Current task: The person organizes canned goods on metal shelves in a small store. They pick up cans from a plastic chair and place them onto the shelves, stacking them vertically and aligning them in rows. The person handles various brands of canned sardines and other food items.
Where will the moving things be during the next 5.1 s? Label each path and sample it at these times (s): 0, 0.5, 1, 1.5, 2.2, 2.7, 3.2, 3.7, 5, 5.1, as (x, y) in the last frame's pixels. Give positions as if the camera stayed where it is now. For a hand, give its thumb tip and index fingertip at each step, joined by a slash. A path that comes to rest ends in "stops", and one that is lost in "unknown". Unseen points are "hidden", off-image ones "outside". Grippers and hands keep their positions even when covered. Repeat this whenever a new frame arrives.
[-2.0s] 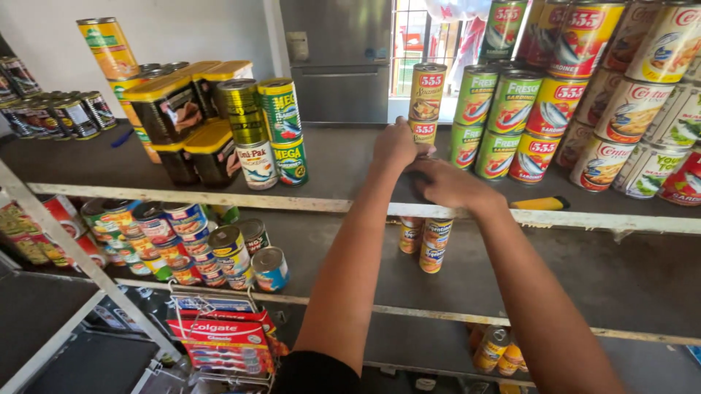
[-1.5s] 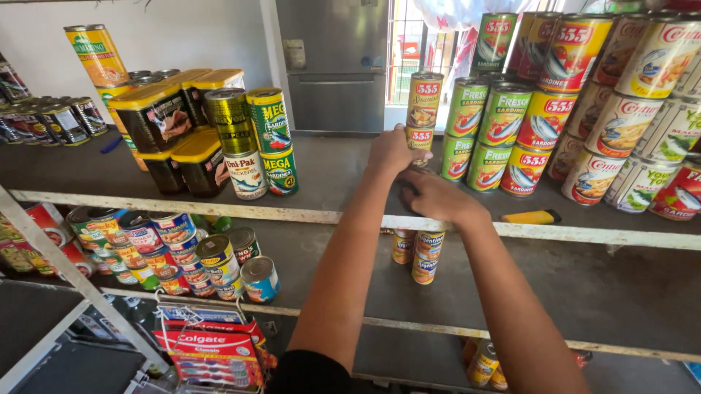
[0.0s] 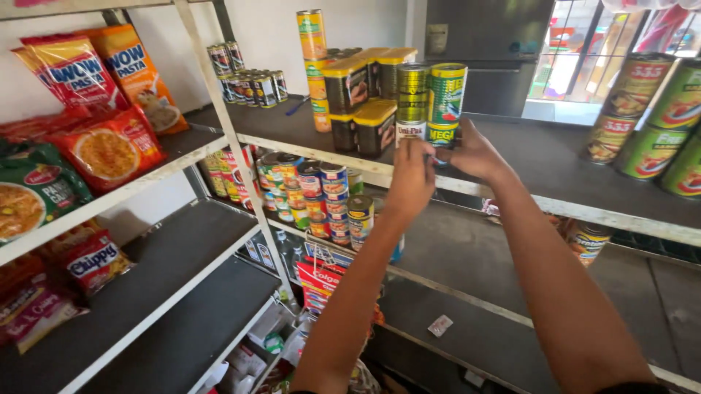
stack of two green Mega sardine cans: (445, 113) (489, 123) (520, 128) (535, 124) (561, 110) (575, 109) stops
gold can stacked on white Uni-Pak can: (412, 112) (412, 112) (412, 112) (412, 112) (412, 112) (412, 112) (406, 115) (442, 116) (530, 107) (544, 109)
left hand: (427, 162)/(428, 147) (473, 166)/(449, 117) (507, 175)/(494, 137) (522, 170)/(508, 138) (542, 154)/(534, 126) (532, 156)/(524, 122) (407, 139)/(383, 109) (443, 151)/(428, 126) (525, 145)/(506, 111) (531, 152)/(501, 104)
right hand: (434, 153)/(448, 119) (474, 162)/(488, 126) (512, 129)/(533, 102) (529, 166)/(544, 172) (535, 185)/(533, 171) (540, 185)/(537, 170) (444, 161)/(447, 132) (449, 172)/(454, 136) (529, 177)/(523, 166) (542, 173)/(537, 166)

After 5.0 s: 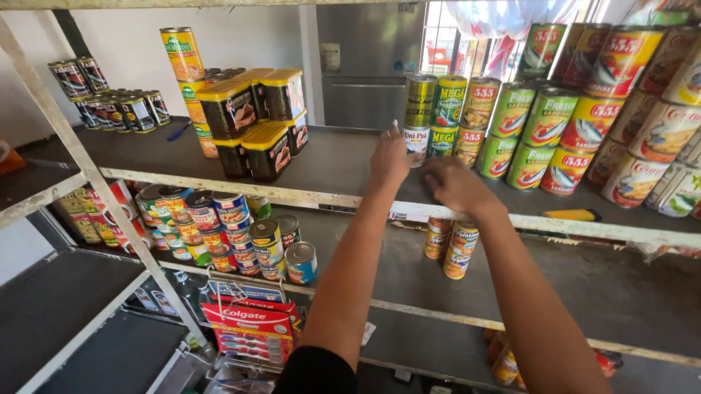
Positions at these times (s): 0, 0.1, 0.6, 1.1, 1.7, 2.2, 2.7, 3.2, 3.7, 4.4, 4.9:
gold can stacked on white Uni-Pak can: (417, 121) (429, 131) stops
yellow Argentina corned beef can: hidden hidden hidden hidden outside outside outside (571, 279) (511, 167) hidden hidden
left hand: (420, 155)/(399, 125) (425, 160)/(394, 120) (487, 268)/(490, 236) outside outside outside outside (575, 274)/(529, 247) (515, 183)/(482, 152) (585, 386)/(575, 358) outside
right hand: (427, 184)/(421, 174) (436, 179)/(432, 173) (514, 258)/(507, 236) outside outside outside outside (588, 318)/(587, 267) (515, 196)/(546, 151) (590, 389)/(602, 362) outside

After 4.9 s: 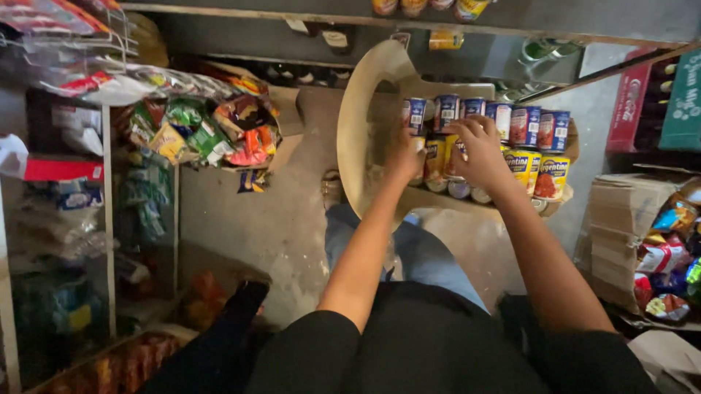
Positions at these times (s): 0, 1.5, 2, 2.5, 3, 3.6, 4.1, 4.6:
yellow Argentina corned beef can: (435, 160) (421, 149) (400, 97) hidden hidden hidden hidden hidden
yellow Argentina corned beef can: hidden (382, 172) (382, 172) hidden hidden hidden hidden (387, 144)
left hand: (427, 149)/(406, 121) (418, 142)/(417, 124) (372, 76)/(385, 64) unknown
right hand: (457, 151)/(445, 129) (422, 146)/(419, 135) (384, 100)/(379, 84) unknown

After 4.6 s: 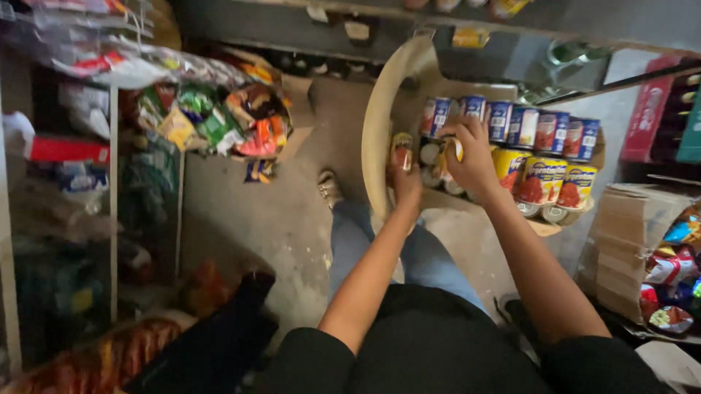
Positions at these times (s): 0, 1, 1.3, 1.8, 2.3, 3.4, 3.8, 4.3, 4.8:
yellow Argentina corned beef can: (402, 153) (430, 136) (413, 67) hidden hidden hidden hidden hidden hidden
yellow Argentina corned beef can: (449, 158) (449, 158) (449, 158) hidden hidden (461, 148) (458, 144) outside hidden
left hand: (416, 163)/(396, 147) (421, 147)/(419, 138) (408, 93)/(397, 75) unknown
right hand: (450, 140)/(443, 130) (456, 129)/(451, 120) (419, 76)/(429, 39) unknown

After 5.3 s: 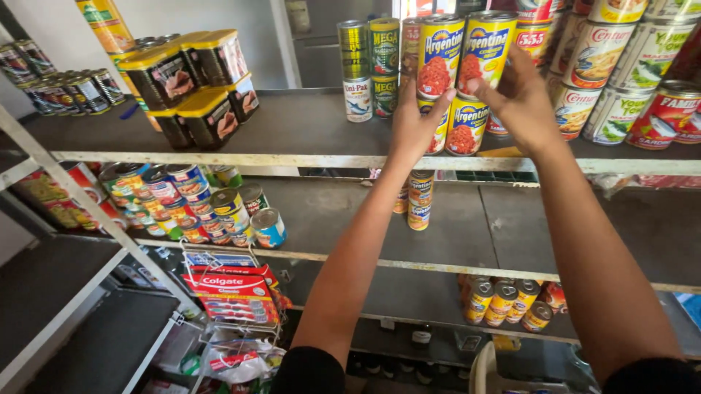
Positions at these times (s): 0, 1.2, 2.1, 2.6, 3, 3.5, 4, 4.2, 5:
yellow Argentina corned beef can: (432, 125) (297, 128) (271, 109) (271, 110) (266, 113) (267, 112) (271, 106) (272, 104) (278, 105)
yellow Argentina corned beef can: (438, 57) (306, 67) (273, 56) (272, 57) (265, 57) (264, 58) (267, 56) stops
yellow Argentina corned beef can: (467, 126) (335, 130) (293, 110) (295, 113) (292, 113) (289, 113) (297, 110) (301, 106) (307, 105)
yellow Argentina corned beef can: (484, 55) (334, 68) (281, 56) (286, 58) (285, 58) (281, 59) (289, 55) (293, 54) (301, 54)
left hand: (451, 93)/(431, 74) (328, 98)/(314, 82) (299, 82)/(274, 71) (299, 84)/(278, 70) (294, 83)/(269, 69) (291, 85)/(270, 70) (294, 105)/(266, 77) stops
right hand: (470, 86)/(485, 45) (331, 102)/(358, 55) (292, 80)/(310, 50) (287, 93)/(308, 56) (283, 90)/(309, 55) (284, 84)/(298, 69) (290, 120)/(304, 99) (301, 115)/(323, 88) (308, 117)/(336, 89)

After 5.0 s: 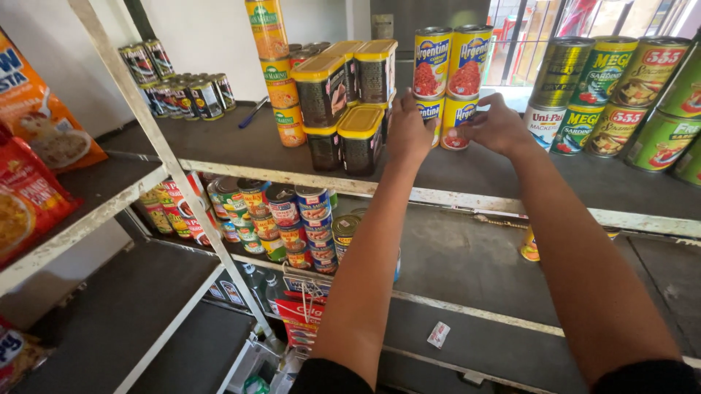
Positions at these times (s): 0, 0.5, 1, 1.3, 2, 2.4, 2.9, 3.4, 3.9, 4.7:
yellow Argentina corned beef can: hidden hidden hidden outside outside outside outside outside outside (637, 161)
left hand: (437, 121)/(406, 89) (493, 168)/(477, 122) (640, 375)/(636, 335) outside outside outside outside outside (691, 376)/outside (588, 192)/(537, 132)
right hand: (454, 136)/(485, 105) (522, 166)/(543, 125) (659, 380)/(661, 348) outside outside outside outside outside (683, 365)/outside (612, 177)/outside

